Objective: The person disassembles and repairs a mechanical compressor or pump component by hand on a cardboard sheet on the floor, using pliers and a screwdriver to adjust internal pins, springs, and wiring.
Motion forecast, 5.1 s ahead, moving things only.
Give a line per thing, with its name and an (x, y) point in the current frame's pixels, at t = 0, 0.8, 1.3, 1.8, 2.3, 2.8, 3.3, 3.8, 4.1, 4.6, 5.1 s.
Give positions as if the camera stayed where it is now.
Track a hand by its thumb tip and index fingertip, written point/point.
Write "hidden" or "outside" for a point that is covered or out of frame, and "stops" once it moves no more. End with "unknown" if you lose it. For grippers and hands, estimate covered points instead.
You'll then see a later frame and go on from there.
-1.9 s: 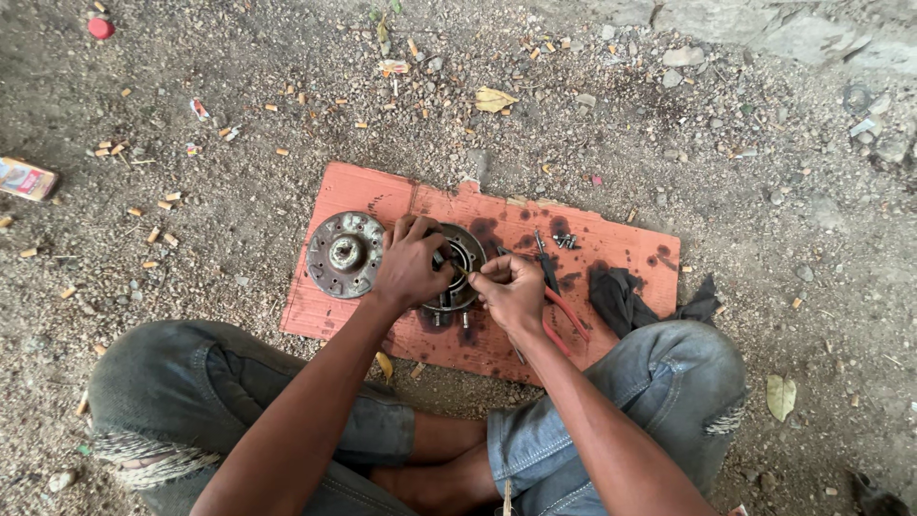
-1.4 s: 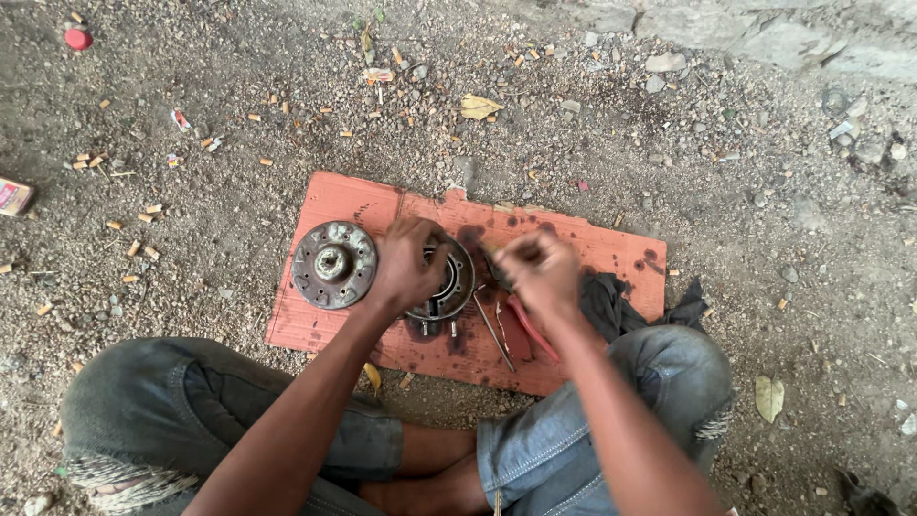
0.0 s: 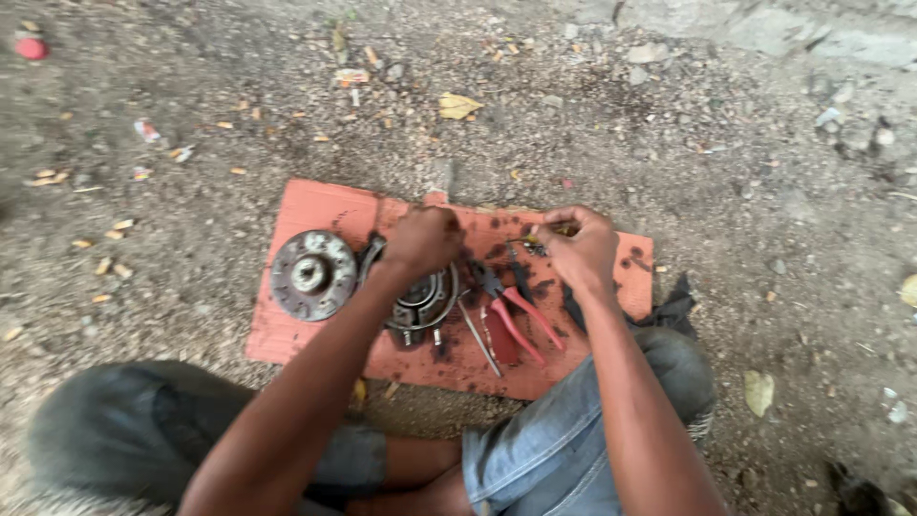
yellow-handled screwdriver: (542, 235) (429, 275) (408, 260) hidden hidden hidden hidden hidden hidden hidden hidden
round metal compressor housing: (418, 290) (399, 291) (405, 293) (397, 297) (399, 298) (396, 301) (398, 304) (395, 300) (398, 298) stops
left hand: (459, 237)/(451, 230) (397, 279)/(379, 244) (390, 274)/(385, 255) (398, 275)/(383, 257) (402, 276)/(381, 250) (403, 279)/(384, 255) (402, 278)/(386, 260) (405, 275)/(390, 264) stops
right hand: (540, 230)/(547, 225) (443, 267)/(432, 251) (430, 268)/(414, 258) (435, 273)/(443, 275) (437, 283)/(443, 285) (439, 281)/(442, 284) (434, 284)/(449, 262) (420, 289)/(428, 293) (429, 292)/(428, 300) (441, 276)/(446, 285) (431, 279)/(418, 276)

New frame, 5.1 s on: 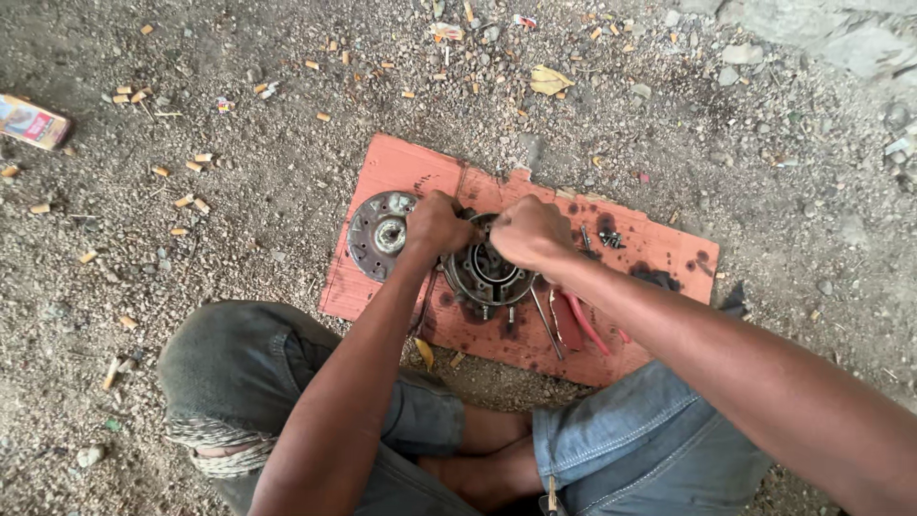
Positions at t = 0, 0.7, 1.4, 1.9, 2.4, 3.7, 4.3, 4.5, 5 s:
black-handled screwdriver: (589, 248) (589, 248) (589, 248) (589, 248) hidden (582, 232) (525, 186) (508, 175) (499, 178)
red-handled pliers: (579, 311) (579, 311) (579, 311) (579, 311) (579, 311) (579, 311) (579, 311) (592, 280) (586, 280)
left hand: (478, 237)/(459, 222) (479, 236)/(454, 222) (471, 229)/(455, 223) (468, 228)/(455, 224) (472, 233)/(449, 223) (482, 222)/(475, 200) (511, 200)/(509, 198) (501, 199)/(495, 193) (498, 199)/(491, 187)
right hand: (512, 241)/(497, 236) (511, 247)/(515, 253) (510, 251)/(520, 251) (523, 252)/(531, 258) (523, 244)/(523, 253) (573, 249)/(592, 248) (558, 249)/(566, 232) (564, 298)/(581, 264) (568, 307)/(594, 240)

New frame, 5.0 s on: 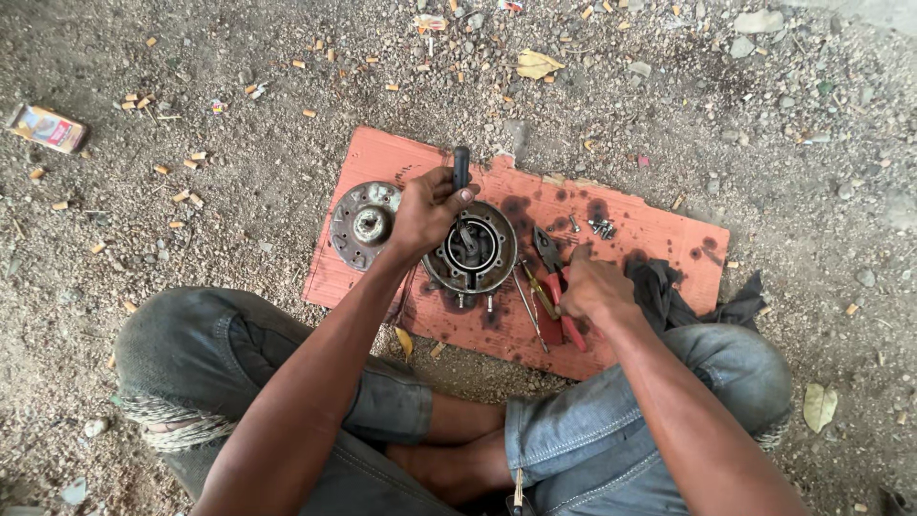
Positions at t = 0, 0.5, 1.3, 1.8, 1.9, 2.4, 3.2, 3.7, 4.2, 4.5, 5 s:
black-handled screwdriver: (461, 172) (459, 169) (463, 172) (468, 176) (470, 176) (483, 188) (505, 210) (497, 195) (479, 177) (483, 180) (502, 198)
red-handled pliers: (556, 278) (554, 279) (552, 276) (552, 274) (553, 273) (554, 267) (588, 216) (580, 213) (567, 220) (556, 226) (558, 229)
left hand: (472, 195)/(468, 184) (463, 195)/(466, 182) (468, 198)/(471, 190) (472, 198)/(472, 189) (473, 202)/(472, 193) (484, 216)/(484, 199) (495, 232)/(510, 205) (495, 217)/(496, 191) (479, 202)/(477, 178) (481, 206)/(481, 194) (491, 218)/(505, 201)
right hand: (559, 310)/(591, 238) (551, 314)/(586, 246) (549, 311)/(581, 254) (551, 308)/(583, 250) (550, 303)/(582, 251) (551, 278)/(585, 247) (553, 247)/(570, 213) (544, 247)/(559, 205) (545, 252)/(556, 215) (536, 258)/(548, 224) (536, 260)/(550, 226)

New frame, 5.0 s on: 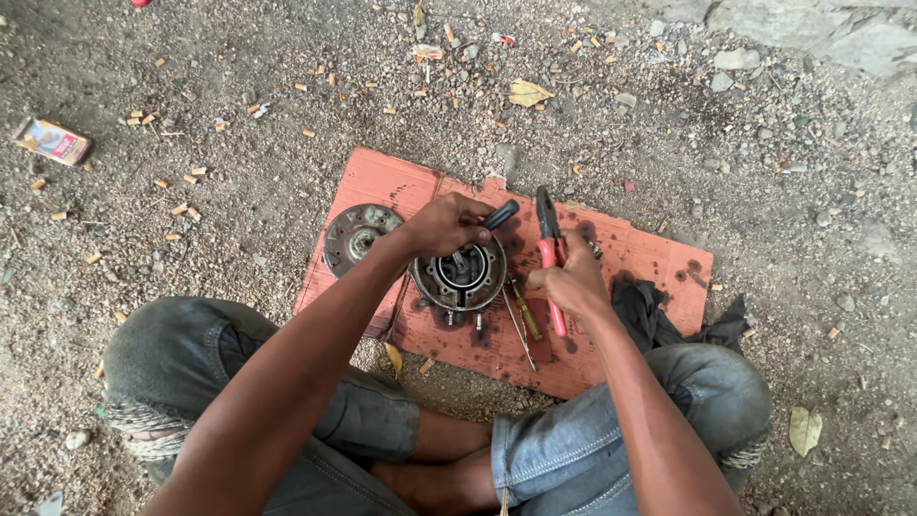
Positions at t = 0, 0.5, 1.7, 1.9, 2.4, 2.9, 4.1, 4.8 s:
yellow-handled screwdriver: (524, 314) (524, 314) (524, 314) (524, 314) (524, 314) (524, 314) (524, 314) (566, 258)
black-handled screwdriver: (497, 218) (494, 215) (486, 210) (490, 217) (480, 222) (479, 222) (493, 203) (537, 274)
red-handled pliers: (550, 248) (567, 226) (548, 254) (548, 254) (534, 229) (549, 223) (543, 264) (560, 290)
left hand: (487, 237)/(501, 222) (483, 234)/(493, 226) (479, 233)/(486, 224) (480, 236)/(488, 232) (475, 241)/(480, 240) (476, 245)/(484, 237) (511, 222)/(501, 209) (514, 240)/(498, 237)
right hand: (530, 279)/(544, 246) (550, 261)/(553, 219) (536, 286)/(552, 256) (537, 287)/(553, 255) (534, 263)/(543, 216) (543, 264)/(554, 226) (544, 300)/(556, 250) (568, 274)/(563, 256)

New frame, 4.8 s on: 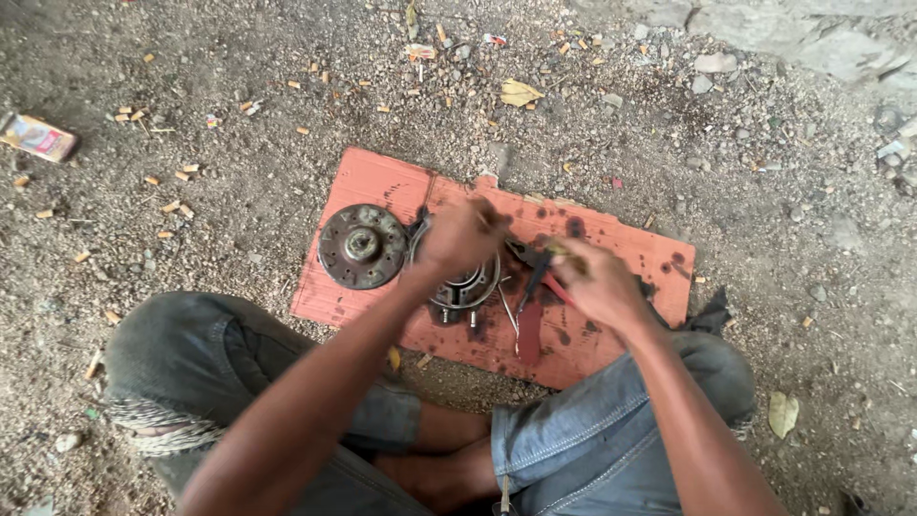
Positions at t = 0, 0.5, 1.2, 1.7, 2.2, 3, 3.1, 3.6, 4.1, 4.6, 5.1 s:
yellow-handled screwdriver: (559, 251) (480, 264) (464, 250) hidden hidden hidden hidden hidden hidden hidden hidden
left hand: (506, 234)/(489, 232) (427, 293)/(454, 249) (426, 292)/(442, 210) (427, 289)/(426, 231) (433, 288)/(432, 234) (427, 289)/(427, 238) (428, 287)/(431, 233) (427, 291)/(432, 236) (427, 290)/(433, 229) (427, 288)/(430, 218) (428, 286)/(432, 216)
right hand: (558, 267)/(553, 250) (475, 270)/(472, 261) (488, 261)/(492, 270) (475, 261)/(475, 266) (487, 271)/(488, 274) (472, 257)/(441, 230) (470, 251)/(440, 231) (476, 261)/(443, 227) (480, 259)/(448, 234) (495, 261)/(459, 253) (494, 262)/(458, 243)

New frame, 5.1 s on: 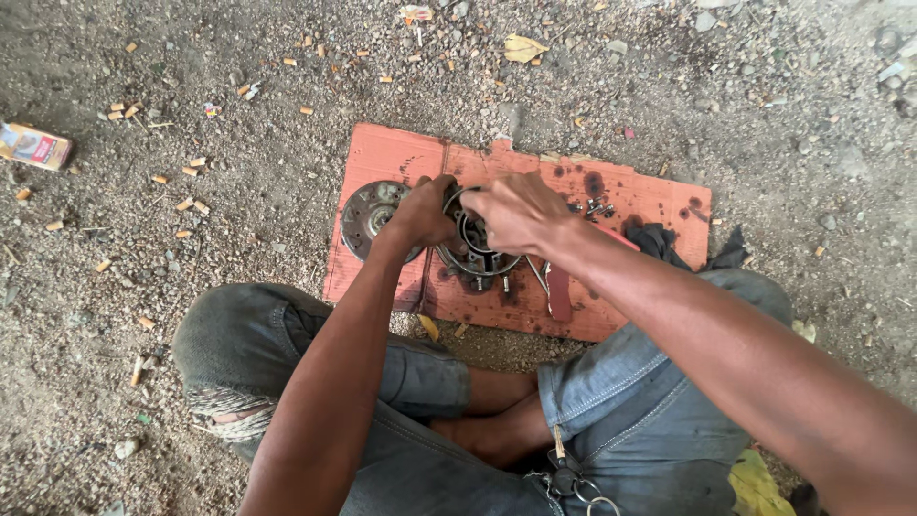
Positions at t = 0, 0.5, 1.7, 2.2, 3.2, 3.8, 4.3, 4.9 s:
yellow-handled screwdriver: hidden hidden (499, 177) (499, 205) (499, 196) (499, 188) (491, 191) (485, 197)
left hand: (458, 254)/(452, 185) (457, 252)/(448, 186) (485, 209)/(490, 195) (491, 224)/(492, 206) (493, 222)/(494, 201) (491, 211)/(492, 188) (482, 213)/(486, 201) (491, 219)/(494, 199)
right hand: (523, 222)/(483, 208) (510, 218)/(484, 198) (481, 176)/(480, 170) (502, 206)/(488, 196) (493, 204)/(490, 189) (490, 191)/(506, 185) (487, 201)/(498, 190) (508, 192)/(491, 183)

